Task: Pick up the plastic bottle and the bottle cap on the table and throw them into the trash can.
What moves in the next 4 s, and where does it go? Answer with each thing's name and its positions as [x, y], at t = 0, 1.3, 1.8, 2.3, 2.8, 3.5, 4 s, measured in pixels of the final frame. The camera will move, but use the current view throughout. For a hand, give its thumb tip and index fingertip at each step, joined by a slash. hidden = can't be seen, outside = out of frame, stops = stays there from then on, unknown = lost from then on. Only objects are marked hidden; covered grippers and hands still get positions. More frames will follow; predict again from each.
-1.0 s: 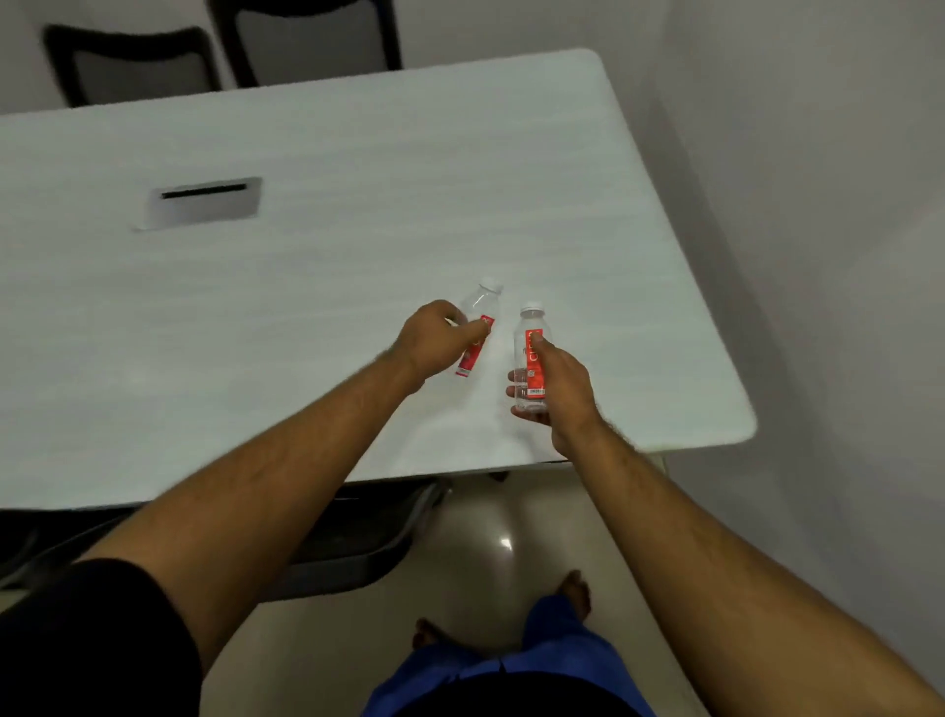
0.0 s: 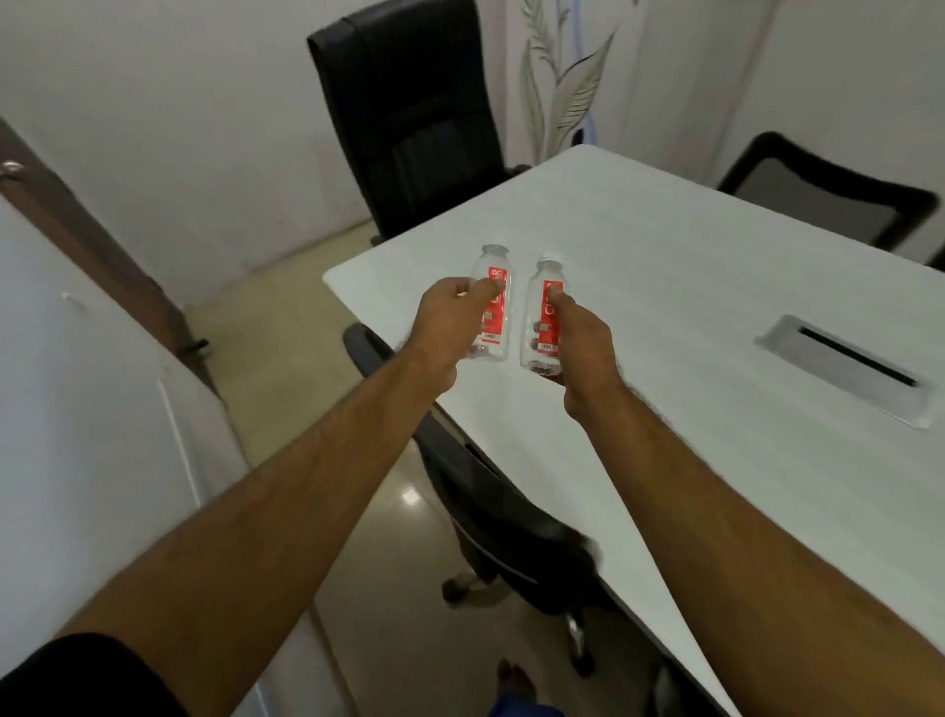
clear plastic bottle with red label and white cap: [490, 303] [239, 113] [283, 87] [351, 60] [417, 48] [472, 112] [480, 138]
clear plastic bottle with red label and white cap: [545, 318] [262, 116] [301, 86] [360, 61] [425, 47] [477, 114] [483, 139]
left hand: [491, 279]/[488, 286] [240, 108]/[242, 111] [282, 81]/[286, 86] [350, 54]/[353, 60] [418, 42]/[418, 49] [477, 108]/[473, 112] [479, 135]/[478, 140]
right hand: [551, 291]/[535, 306] [260, 106]/[265, 116] [300, 78]/[305, 85] [361, 55]/[363, 61] [426, 40]/[429, 49] [479, 114]/[478, 113] [485, 138]/[483, 138]

